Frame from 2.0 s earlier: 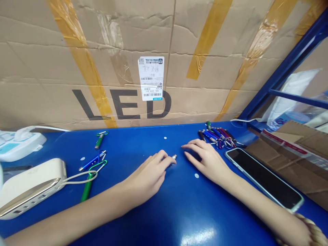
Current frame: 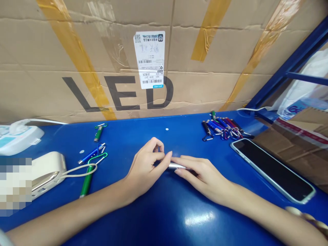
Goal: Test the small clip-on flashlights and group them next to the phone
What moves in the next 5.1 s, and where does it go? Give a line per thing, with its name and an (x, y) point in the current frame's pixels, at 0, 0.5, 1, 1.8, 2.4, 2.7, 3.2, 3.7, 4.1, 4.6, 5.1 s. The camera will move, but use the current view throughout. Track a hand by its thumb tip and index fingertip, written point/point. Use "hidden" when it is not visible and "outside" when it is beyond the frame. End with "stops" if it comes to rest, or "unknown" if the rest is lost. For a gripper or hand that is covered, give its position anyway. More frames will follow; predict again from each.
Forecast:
silver clip-on flashlight: (177, 166) (178, 167) (176, 166) (176, 168) (178, 171) (177, 169) (176, 168) (176, 168) (175, 166) (178, 145) (203, 126)
left hand: (170, 154)/(166, 169) (165, 154)/(178, 147) (162, 149)/(178, 147) (163, 148)/(178, 148) (163, 149)/(178, 151) (164, 149)/(178, 151) (164, 150)/(178, 152) (165, 152)/(179, 152) (163, 148)/(177, 151) (156, 138)/(164, 139) (156, 140)/(166, 141)
right hand: (175, 170)/(163, 162) (175, 174)/(167, 169) (174, 169)/(167, 167) (173, 175)/(168, 174) (170, 180)/(169, 176) (171, 176)/(168, 173) (173, 169)/(167, 171) (173, 174)/(168, 171) (176, 162)/(166, 163) (188, 149)/(182, 152) (194, 140)/(202, 131)

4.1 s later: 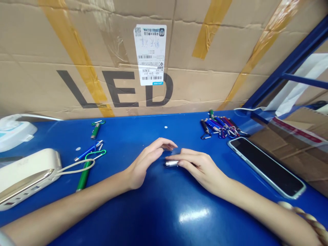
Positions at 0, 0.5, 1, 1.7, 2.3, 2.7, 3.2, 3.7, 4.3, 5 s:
silver clip-on flashlight: (175, 163) (178, 142) (202, 124) stops
green clip-on flashlight: (95, 131) (95, 131) (95, 131) (95, 131) (95, 131) (95, 126) (163, 146) (176, 162) (175, 160) (172, 161)
left hand: (163, 145)/(176, 148) (155, 136)/(164, 137) (155, 137)/(165, 138) (152, 148)/(144, 138) (110, 129)/(104, 131) (116, 130)/(121, 136) (172, 165)/(159, 167) (165, 156)/(167, 151) (168, 158)/(167, 156) (173, 161)/(164, 158)
right hand: (176, 160)/(165, 161) (187, 147)/(181, 150) (192, 138)/(201, 129) (189, 142)/(187, 136) (189, 142)/(186, 138) (189, 142)/(186, 138) (189, 143)/(186, 138) (174, 165)/(169, 159) (176, 165)/(171, 160) (175, 165)/(173, 162)

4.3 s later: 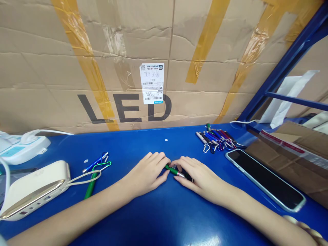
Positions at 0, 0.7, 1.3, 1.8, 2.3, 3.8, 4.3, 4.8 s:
green clip-on flashlight: (175, 171) (172, 172) (170, 168) (169, 162) (172, 164) (174, 170) (175, 171) (176, 175)
left hand: (169, 170)/(168, 168) (173, 172)/(165, 170) (173, 171)/(165, 168) (168, 163)/(164, 162) (170, 168)/(169, 166) (172, 172)/(165, 175) (173, 178)/(170, 176) (165, 164)/(176, 154)
right hand: (176, 176)/(171, 171) (176, 176)/(173, 174) (177, 170)/(177, 169) (180, 167)/(176, 162) (176, 170)/(171, 166) (175, 176)/(167, 172) (175, 175)/(170, 175) (172, 182)/(169, 181)

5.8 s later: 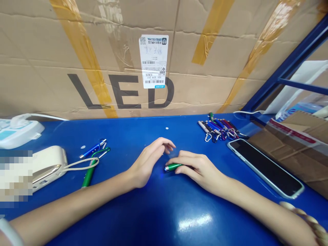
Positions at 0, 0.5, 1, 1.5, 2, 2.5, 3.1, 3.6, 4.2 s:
green clip-on flashlight: (174, 167) (175, 167) (182, 157) (181, 157) (179, 159) (181, 156) (178, 162) stops
right hand: (174, 169)/(165, 168) (173, 173)/(165, 169) (178, 161)/(172, 159) (176, 162)/(171, 160) (175, 163)/(170, 162) (177, 157)/(172, 161) (175, 162)/(170, 166) (175, 161)/(173, 167) (171, 171)/(171, 167)

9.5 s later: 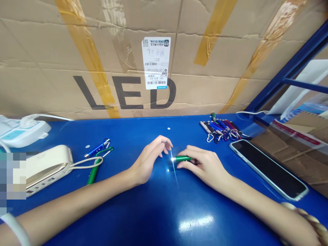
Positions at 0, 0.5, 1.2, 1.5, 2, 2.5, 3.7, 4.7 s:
green clip-on flashlight: (182, 159) (178, 156) (177, 159) (178, 164) (178, 166) (177, 167) (180, 163) (184, 157)
right hand: (175, 163)/(174, 162) (177, 160)/(170, 155) (176, 163)/(169, 158) (174, 170)/(170, 165) (175, 172)/(169, 167) (176, 168)/(168, 165) (177, 168)/(171, 166) (175, 160)/(173, 159)

